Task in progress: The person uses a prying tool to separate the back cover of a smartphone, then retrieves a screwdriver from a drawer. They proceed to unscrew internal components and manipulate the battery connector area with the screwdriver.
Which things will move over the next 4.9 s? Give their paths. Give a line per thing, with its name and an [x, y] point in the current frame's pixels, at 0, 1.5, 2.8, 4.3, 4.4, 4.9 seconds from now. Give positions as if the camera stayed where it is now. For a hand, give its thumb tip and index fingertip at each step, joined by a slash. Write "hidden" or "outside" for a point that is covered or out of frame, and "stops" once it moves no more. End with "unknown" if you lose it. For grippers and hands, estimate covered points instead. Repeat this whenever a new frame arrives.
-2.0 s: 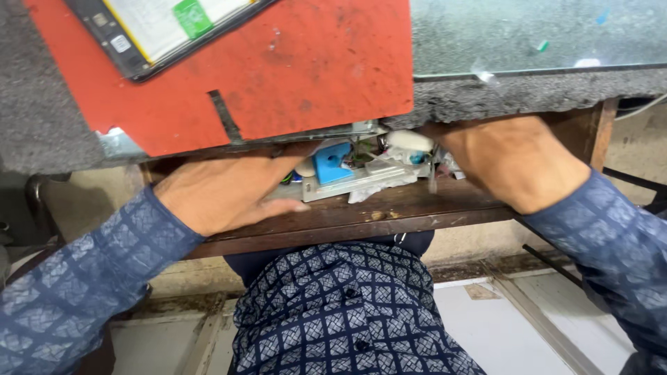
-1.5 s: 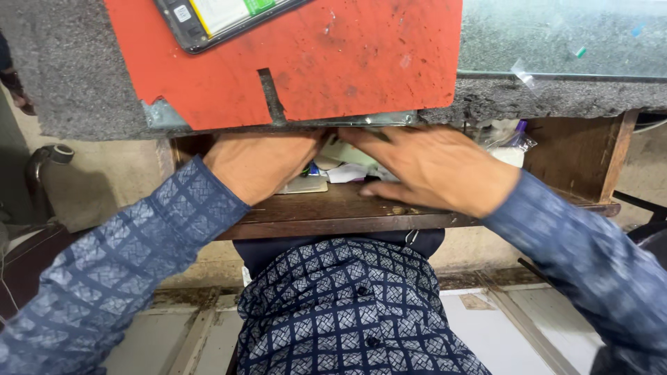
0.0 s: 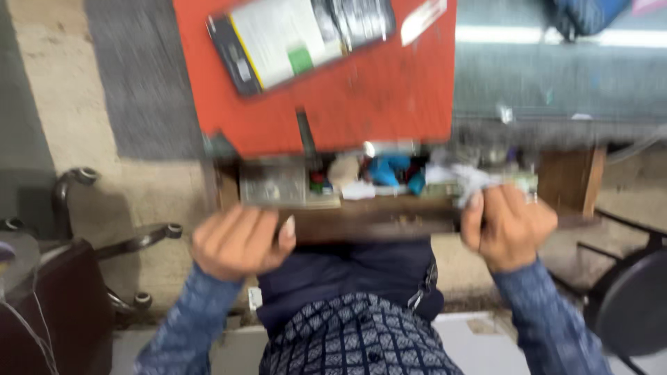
wooden drawer: [401, 214] [392, 312] [388, 214] hidden hidden hidden
opened smartphone with exposed battery: [300, 36] [300, 36] [300, 36] [300, 36] [300, 36] [284, 39]
clear plastic bag: [459, 177] [418, 257] [439, 204] hidden hidden hidden
left hand: [291, 220]/[266, 219] [465, 171]/[458, 160] [259, 248]/[250, 245] [267, 223]/[272, 223] [307, 253]/[322, 231] [302, 88]/outside
right hand: [475, 192]/[482, 205] [423, 292]/[436, 242] [431, 232]/[474, 194] [421, 204]/[420, 196] [391, 243]/[383, 209] [437, 72]/[428, 58]

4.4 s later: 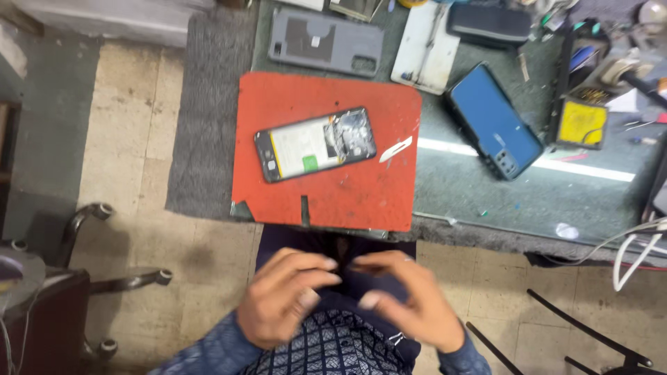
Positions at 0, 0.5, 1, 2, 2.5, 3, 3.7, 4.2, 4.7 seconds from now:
opened smartphone with exposed battery: [315, 145] [317, 131] [317, 117] stops
gray phone back cover: [326, 43] [326, 43] [326, 43] outside outside outside [312, 29] [348, 23] [327, 17]
blue phone case: [494, 121] [494, 121] [494, 121] [490, 88] [421, 48] [313, 50] [335, 3] stops
precision screwdriver: hidden [416, 170] [363, 101] [494, 130] [396, 90] [330, 66] [453, 61] [494, 57] [399, 30]
white metal board holder: [426, 48] [426, 48] [426, 48] [426, 48] [426, 48] [426, 48] [429, 17] [475, 13] [467, 18]
left hand: [310, 289]/[321, 275] [330, 168]/[304, 103] [328, 147]/[310, 79] [272, 22]/[286, 4] [262, 5]/outside [266, 21]/outside [297, 80]/[303, 21] [316, 46]/[338, 30] [319, 54]/[314, 22]
right hand: [373, 296]/[370, 267] [419, 175]/[414, 167] [384, 116]/[358, 103] [491, 138]/[495, 129] [419, 83]/[411, 77] [356, 71]/[342, 53] [454, 61]/[463, 59] [491, 63]/[493, 54] [387, 30]/[400, 26]

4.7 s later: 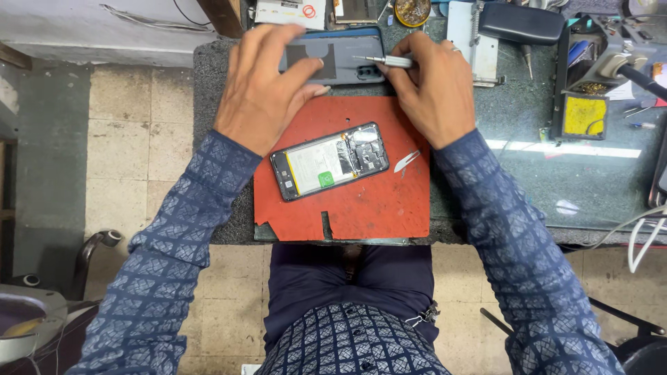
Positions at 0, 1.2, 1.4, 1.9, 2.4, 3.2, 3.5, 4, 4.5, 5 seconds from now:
gray phone back cover: [328, 60] [330, 80] stops
precision screwdriver: [398, 61] [387, 129] [371, 136] hidden hidden [354, 133] [365, 128] [371, 129] [374, 128] [372, 143]
left hand: [322, 94]/[315, 65] [360, 188]/[343, 134] [360, 187]/[345, 136] [361, 177]/[338, 139] [355, 170]/[337, 138] [355, 160]/[339, 137] [355, 160]/[339, 132] [354, 160]/[339, 136] [352, 157]/[342, 137] [369, 177]/[343, 137]
right hand: [387, 63]/[399, 57] [394, 137]/[390, 125] [381, 138]/[369, 129] [363, 133]/[360, 116] [361, 144]/[347, 125] [367, 146]/[346, 128] [377, 154]/[353, 133] [380, 151]/[361, 133] [384, 152]/[362, 133] [385, 167]/[363, 148]

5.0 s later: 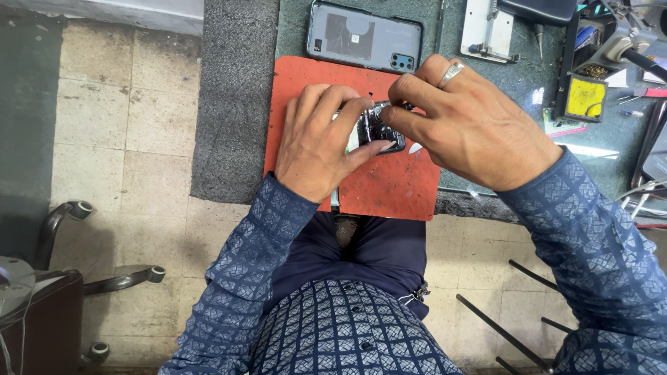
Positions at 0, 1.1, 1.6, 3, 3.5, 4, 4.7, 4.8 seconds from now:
precision screwdriver: [402, 107] [376, 120] [383, 113] hidden hidden hidden [465, 116] [453, 122]
left hand: [388, 146]/[366, 104] [374, 149]/[364, 99] [377, 146]/[364, 100] [372, 132]/[363, 115] stops
right hand: [413, 132]/[392, 112] [389, 133]/[368, 106] [398, 129]/[373, 100] [576, 42]/[565, 33] unknown

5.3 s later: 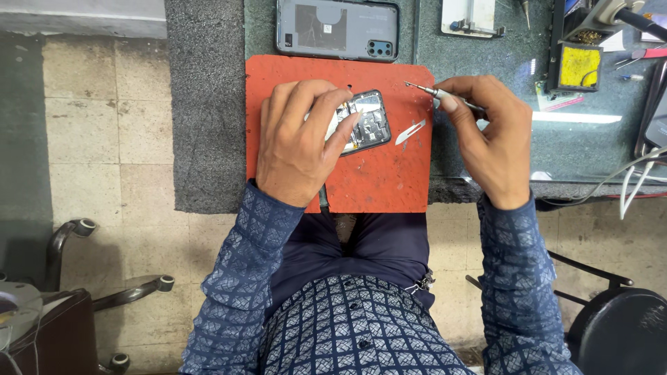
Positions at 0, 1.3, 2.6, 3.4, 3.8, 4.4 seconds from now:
precision screwdriver: [446, 98] [395, 130] [362, 90] [371, 64] [379, 70] [379, 74]
left hand: [356, 118]/[346, 98] [367, 151]/[347, 82] [343, 122]/[333, 80] [333, 116]/[334, 87] [332, 116]/[336, 88] [325, 120]/[335, 88]
right hand: [445, 96]/[442, 89] [395, 132]/[393, 124] [388, 84]/[390, 72] [388, 91]/[368, 66] [393, 89]/[368, 65] [391, 91]/[371, 70]

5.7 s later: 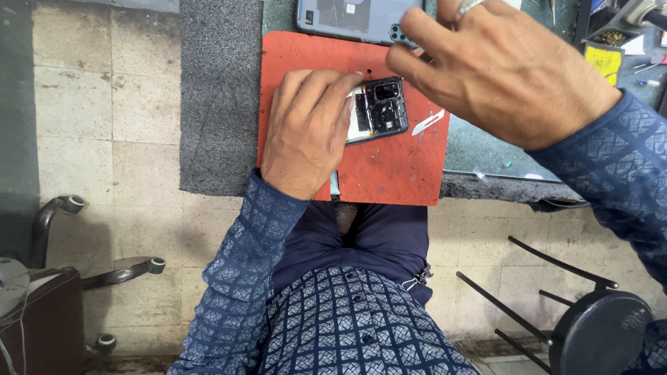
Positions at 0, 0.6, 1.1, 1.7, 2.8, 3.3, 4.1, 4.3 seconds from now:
precision screwdriver: [422, 57] [428, 55] [431, 59] [424, 68] [427, 91] [404, 103] hidden hidden
right hand: [427, 78]/[410, 49] [436, 75]/[414, 48] [439, 77]/[421, 54] [443, 84]/[427, 63] [444, 116]/[422, 93] [437, 110]/[427, 82] [434, 107]/[421, 86] [432, 111]/[404, 85]

